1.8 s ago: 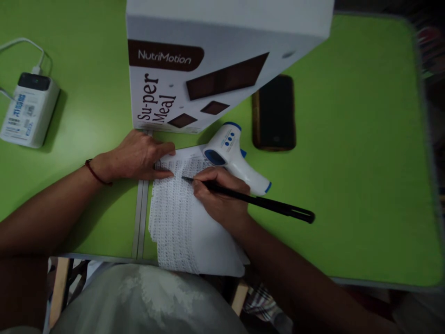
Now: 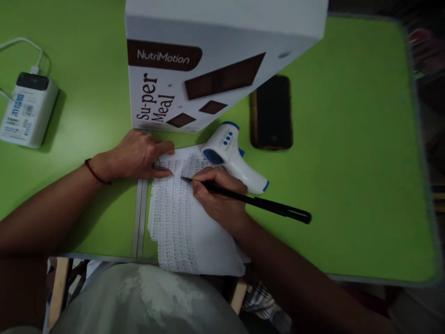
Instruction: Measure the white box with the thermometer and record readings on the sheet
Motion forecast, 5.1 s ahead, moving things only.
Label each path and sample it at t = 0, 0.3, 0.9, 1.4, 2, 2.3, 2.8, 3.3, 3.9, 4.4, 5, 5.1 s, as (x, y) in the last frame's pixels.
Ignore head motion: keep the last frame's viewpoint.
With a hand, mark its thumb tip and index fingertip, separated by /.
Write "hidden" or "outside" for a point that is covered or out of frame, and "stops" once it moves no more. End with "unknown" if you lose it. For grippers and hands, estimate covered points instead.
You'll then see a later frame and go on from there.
right hand: (193, 182)/(193, 189) (193, 184)/(194, 190) (195, 183)/(197, 190) (197, 182)/(199, 190) (192, 186)/(194, 192) (194, 185)/(196, 191) (196, 184)/(200, 190) (193, 187)/(194, 192) (194, 187)/(196, 193) (196, 187)/(198, 193) (199, 186)/(201, 193) (199, 186)/(202, 193)

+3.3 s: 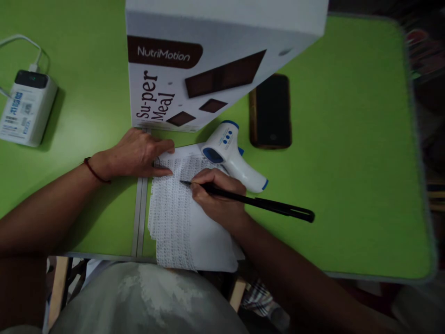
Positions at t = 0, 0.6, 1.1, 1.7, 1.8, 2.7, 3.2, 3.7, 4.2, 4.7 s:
white NutriMotion box: (205, 57) (205, 57) (205, 57) (205, 57) (205, 57) (205, 57) (199, 54) (188, 72) (195, 96) (200, 93)
white and blue infrared thermometer: (232, 155) (232, 155) (232, 155) (232, 155) (232, 155) (232, 155) (223, 151) (347, 153) (253, 147) (235, 139)
black pen: (248, 199) (247, 200) (250, 201) (251, 201) (253, 201) (216, 211) (199, 215) stops
left hand: (173, 174)/(166, 152) (172, 174)/(167, 152) (170, 173)/(167, 152) (173, 175)/(167, 153) (173, 175)/(167, 153) (175, 167)/(166, 145) (158, 122)/(139, 58) (155, 117)/(139, 93) (164, 132)/(149, 103) (165, 138)/(153, 102)
right hand: (192, 186)/(194, 191) (194, 185)/(196, 192) (195, 185)/(197, 192) (198, 184)/(201, 192) (198, 184)/(202, 192) (194, 185)/(181, 183) (210, 167)/(227, 141) (257, 184)/(269, 143) (215, 174)/(202, 164) (200, 166)/(192, 152)

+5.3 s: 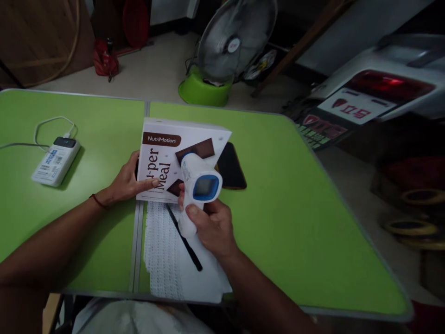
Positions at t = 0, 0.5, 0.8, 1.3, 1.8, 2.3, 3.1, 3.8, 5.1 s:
white NutriMotion box: (179, 158) (180, 158) (180, 158) (174, 143) (171, 136) (176, 140) stops
white and blue infrared thermometer: (197, 188) (197, 189) (197, 189) (197, 185) (202, 189) (207, 194) stops
black pen: (185, 240) (185, 240) (185, 240) (185, 240) (185, 240) (184, 232) (215, 224) stops
left hand: (160, 184)/(151, 159) (160, 184)/(151, 159) (160, 184)/(151, 158) (155, 178)/(141, 145) (153, 170)/(139, 135) (163, 189)/(158, 175) (167, 211)/(167, 193) stops
right hand: (181, 203)/(179, 196) (180, 203)/(179, 199) (180, 203)/(178, 197) (184, 206)/(186, 192) (198, 201)/(204, 191) (178, 226)/(174, 221) (188, 211)/(186, 209) (185, 214)/(185, 218) (187, 215)/(188, 220)

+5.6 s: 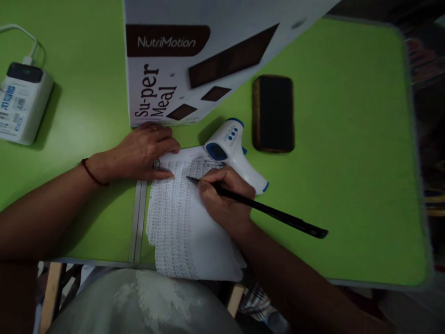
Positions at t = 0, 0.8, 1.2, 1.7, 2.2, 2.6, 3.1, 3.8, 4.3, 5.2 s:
right hand: (203, 181)/(203, 188) (197, 185)/(198, 191) (196, 186)/(197, 192) (197, 185)/(199, 192) (199, 187)/(201, 192) (197, 186)/(198, 192) (196, 187)/(200, 195) (199, 188)/(202, 195) (197, 188)/(200, 195) (197, 191)/(202, 198)

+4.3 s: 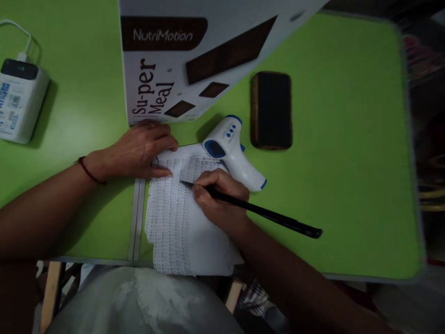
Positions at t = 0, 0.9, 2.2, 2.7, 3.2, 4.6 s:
white NutriMotion box: (204, 46) (204, 46) (190, 39) (190, 75) (201, 93) (204, 91)
white and blue infrared thermometer: (232, 152) (232, 152) (220, 146) (311, 155) (228, 142) (222, 142)
black pen: (251, 207) (252, 209) (171, 216) stops
left hand: (170, 173)/(172, 150) (170, 172)/(173, 151) (154, 123)/(111, 33) (162, 125)/(140, 91) (165, 142)/(153, 98) (167, 142)/(156, 96)
right hand: (195, 186)/(198, 193) (195, 188)/(200, 195) (210, 163)/(227, 138) (261, 187)/(259, 162) (209, 162)/(201, 150) (207, 160)/(193, 163)

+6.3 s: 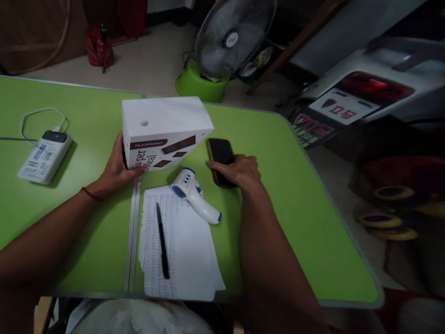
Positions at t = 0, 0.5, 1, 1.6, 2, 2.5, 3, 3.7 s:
white NutriMotion box: (164, 134) (164, 134) (165, 134) (168, 134) (168, 134) (168, 134) (168, 129) (177, 143)
white and blue infrared thermometer: (195, 195) (195, 195) (195, 195) (191, 187) (198, 193) (198, 193) (203, 181) (187, 201)
right hand: (206, 163)/(228, 163) (208, 166)/(223, 164) (206, 165)/(233, 156) (190, 200)/(194, 186) (166, 223)/(176, 216) (185, 209)/(179, 198) (196, 195)/(206, 179) (178, 213)/(173, 201)

